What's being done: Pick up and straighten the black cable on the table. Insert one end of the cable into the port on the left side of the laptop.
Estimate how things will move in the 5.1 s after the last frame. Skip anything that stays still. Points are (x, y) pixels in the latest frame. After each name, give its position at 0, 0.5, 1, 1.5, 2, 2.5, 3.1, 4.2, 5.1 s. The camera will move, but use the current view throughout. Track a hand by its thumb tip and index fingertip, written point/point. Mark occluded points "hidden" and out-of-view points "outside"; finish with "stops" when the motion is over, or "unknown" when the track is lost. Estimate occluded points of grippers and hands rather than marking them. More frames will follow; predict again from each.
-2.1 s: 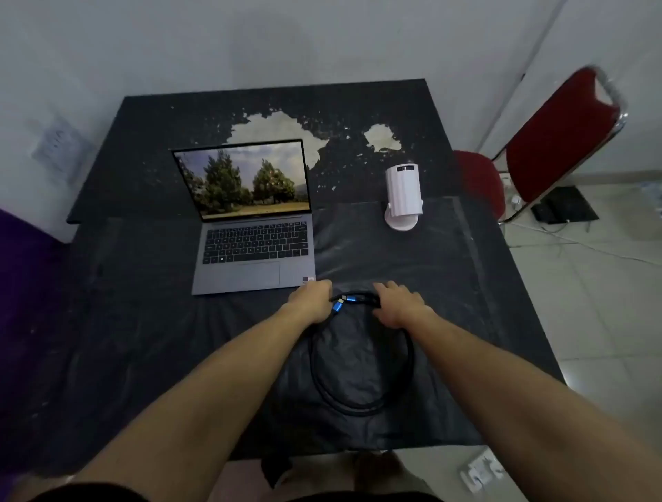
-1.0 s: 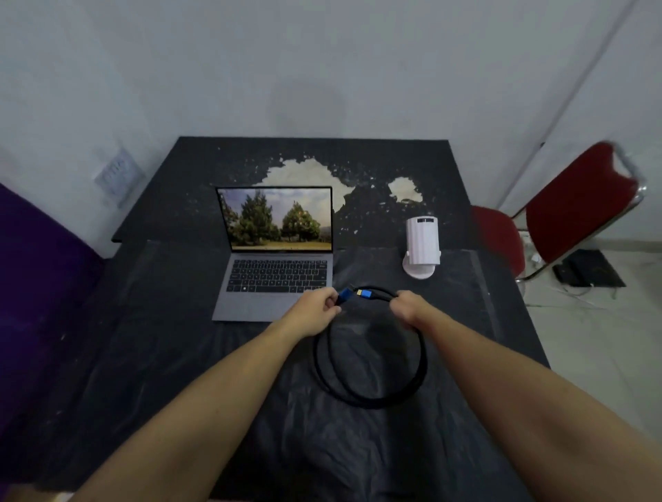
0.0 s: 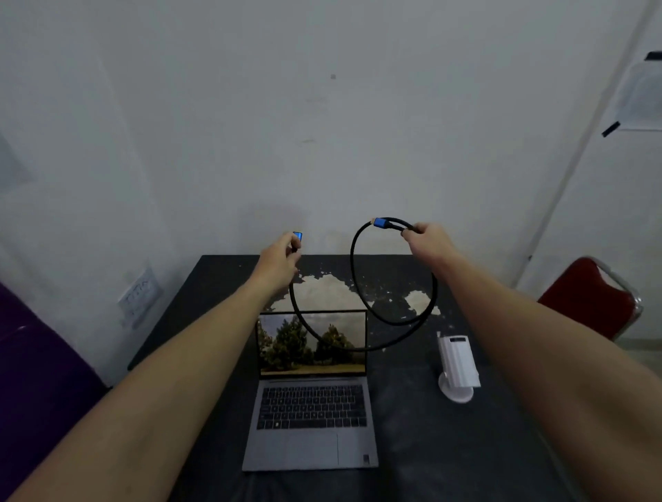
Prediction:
black cable with blue connectors: (388, 331) (339, 267) (323, 296) (323, 309) (320, 277) (303, 289) (284, 299) (255, 333) (256, 326)
left hand: (295, 252)/(299, 252) (273, 215)/(282, 210) (275, 282)/(280, 272) (292, 280)/(292, 278) (278, 279)/(279, 278) (255, 276)/(266, 274) (220, 304)/(214, 309) (248, 410)/(244, 409) (243, 404)/(245, 399)
right hand: (405, 231)/(402, 239) (346, 195)/(343, 202) (311, 250)/(313, 256) (302, 262)/(303, 267) (335, 254)/(340, 252) (320, 276)/(321, 281) (301, 296)/(298, 301) (344, 417)/(353, 395) (346, 415)/(355, 395)

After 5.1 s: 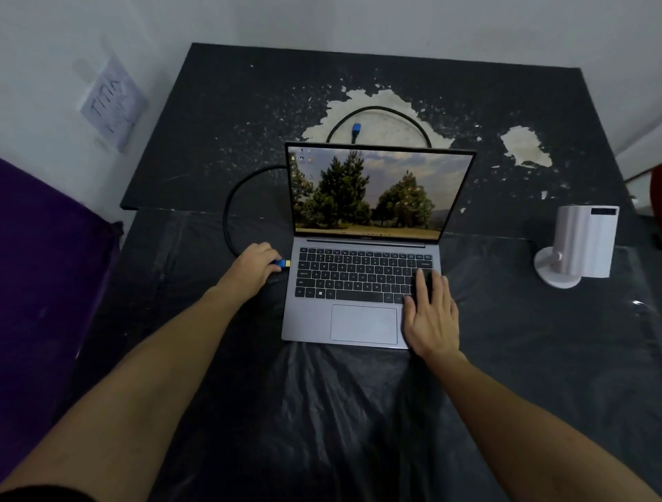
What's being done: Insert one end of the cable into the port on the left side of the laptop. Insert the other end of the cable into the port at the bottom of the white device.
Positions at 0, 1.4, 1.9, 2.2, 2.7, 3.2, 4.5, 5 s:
black cable with blue connectors: (284, 167) (284, 162) (281, 164) (283, 163) (283, 163) (311, 146) (412, 47) (421, 18)
left hand: (274, 268)/(277, 262) (278, 267)/(282, 257) (277, 268)/(279, 257) (255, 190)/(259, 182) (281, 128)/(284, 128) (291, 141)/(295, 149) (466, 108)/(449, 101) (452, 53)/(455, 51)
right hand: (410, 297)/(423, 273) (409, 298)/(423, 273) (406, 299)/(418, 272) (422, 245)/(429, 214) (365, 122)/(363, 109) (312, 125)/(317, 106) (463, 54)/(455, 41) (488, 97)/(475, 87)

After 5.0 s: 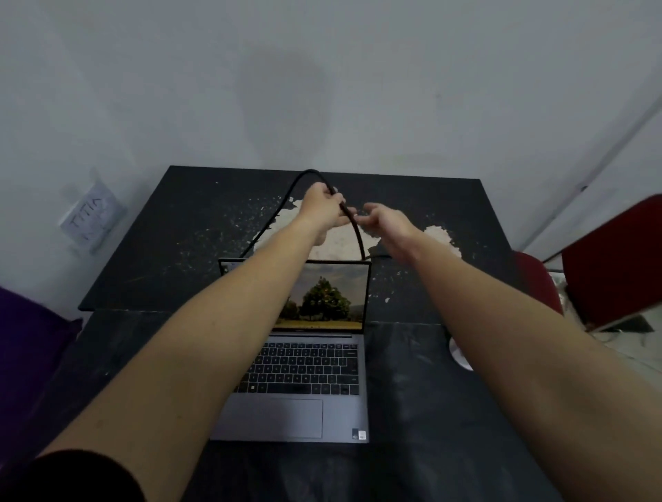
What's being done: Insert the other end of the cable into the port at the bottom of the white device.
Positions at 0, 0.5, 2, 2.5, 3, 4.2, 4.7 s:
black cable with blue connectors: (316, 174) (380, 194) (396, 366) (403, 436) (430, 460) (419, 444) (417, 453)
white mini projector: (459, 353) (459, 353) (459, 353) (459, 353) (475, 327) (474, 311) (476, 318)
left hand: (337, 197)/(339, 196) (396, 229)/(396, 238) (415, 448)/(399, 422) (475, 342)/(455, 337) (506, 337)/(461, 318) (499, 305)/(469, 311) (507, 319)/(462, 310)
right hand: (366, 226)/(363, 215) (405, 212)/(402, 220) (515, 403)/(502, 406) (520, 369)/(497, 374) (520, 364)/(504, 371) (500, 353)/(499, 358) (497, 360)/(491, 365)

